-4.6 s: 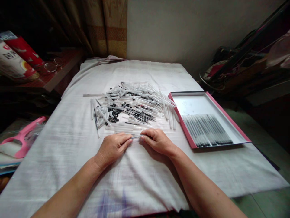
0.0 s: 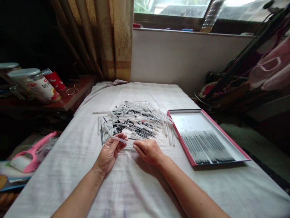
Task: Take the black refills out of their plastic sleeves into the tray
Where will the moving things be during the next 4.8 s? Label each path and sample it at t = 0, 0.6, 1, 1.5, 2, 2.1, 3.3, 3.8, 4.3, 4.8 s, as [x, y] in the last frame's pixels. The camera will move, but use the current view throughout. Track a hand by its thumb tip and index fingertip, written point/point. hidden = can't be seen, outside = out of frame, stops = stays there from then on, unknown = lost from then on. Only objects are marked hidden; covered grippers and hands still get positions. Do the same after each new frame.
clear plastic pen barrel: [121, 140] [119, 148] [129, 142] [133, 145] [134, 146] [134, 146] [122, 145] [128, 145] [136, 147] [136, 149]
black pen refill: hidden [146, 123] [147, 123] [148, 130] [143, 134] [143, 135] hidden hidden hidden hidden
small black pen end cap: hidden hidden hidden hidden hidden hidden [141, 130] [144, 137] [140, 143] [140, 146]
left hand: [120, 137]/[122, 134] [125, 135]/[129, 132] [133, 142]/[133, 141] [137, 145]/[137, 144] [137, 148]/[138, 145] [137, 148]/[138, 146] [128, 141]/[129, 139] [131, 144]/[133, 142] [137, 150]/[139, 147] [137, 152]/[139, 149]
right hand: [134, 145]/[134, 147] [147, 123]/[146, 123] [145, 127]/[144, 127] [143, 134]/[144, 134] [139, 139]/[138, 139] [139, 140]/[137, 140] [141, 130]/[140, 131] [143, 138]/[143, 137] [141, 145]/[139, 142] [141, 147]/[138, 147]

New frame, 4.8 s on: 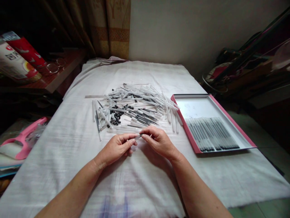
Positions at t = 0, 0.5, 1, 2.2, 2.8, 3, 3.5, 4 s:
clear plastic pen barrel: [136, 138] [137, 140] [136, 139] [137, 139] [136, 139] [137, 139] [137, 138] [122, 128]
small black pen end cap: [140, 134] [142, 138] [141, 136] [141, 137] [141, 136] [141, 136] [142, 136] [112, 116]
left hand: [138, 142]/[140, 137] [139, 144]/[141, 139] [138, 143]/[140, 138] [137, 143]/[138, 140] [137, 143]/[138, 139] [137, 143]/[138, 140] [135, 142]/[136, 136] [124, 128]/[127, 128]
right hand: [142, 135]/[139, 136] [141, 134]/[144, 143] [142, 136]/[142, 141] [142, 136]/[142, 141] [143, 138]/[140, 136] [142, 137]/[141, 139] [144, 136]/[142, 136] [141, 135]/[140, 136]

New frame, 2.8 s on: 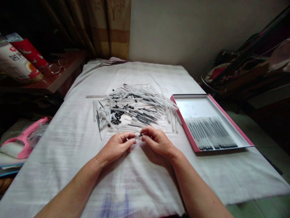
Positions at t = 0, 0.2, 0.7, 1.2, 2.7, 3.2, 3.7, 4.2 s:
clear plastic pen barrel: [136, 137] [137, 138] [137, 136] [123, 126] [140, 131] [140, 134] [141, 136] [141, 136]
small black pen end cap: [141, 135] [141, 135] [142, 135] [113, 115] hidden hidden hidden hidden
left hand: [137, 141]/[138, 138] [137, 141]/[138, 138] [135, 141]/[137, 135] [124, 126]/[128, 127] [132, 136]/[134, 134] [134, 138]/[135, 135] [135, 139]/[138, 137] [136, 138]/[140, 136]
right hand: [143, 137]/[140, 135] [142, 136]/[141, 137] [144, 134]/[142, 135] [141, 133]/[140, 135] [152, 129]/[150, 127] [149, 132]/[147, 130] [146, 136]/[143, 137] [146, 135]/[144, 136]

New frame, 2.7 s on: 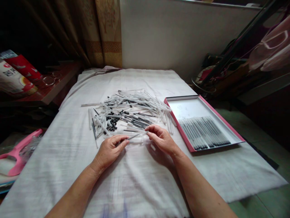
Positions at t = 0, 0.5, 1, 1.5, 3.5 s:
clear plastic pen barrel: [136, 136] [136, 139] [137, 141] [137, 141] [218, 126]
left hand: [128, 141]/[130, 139] [130, 143]/[131, 141] [131, 145]/[134, 142] [132, 143]/[136, 141] [133, 143]/[136, 141]
right hand: [147, 133]/[145, 131] [145, 136]/[142, 135] [142, 141]/[139, 141] [141, 140]/[140, 141] [214, 115]/[212, 112]

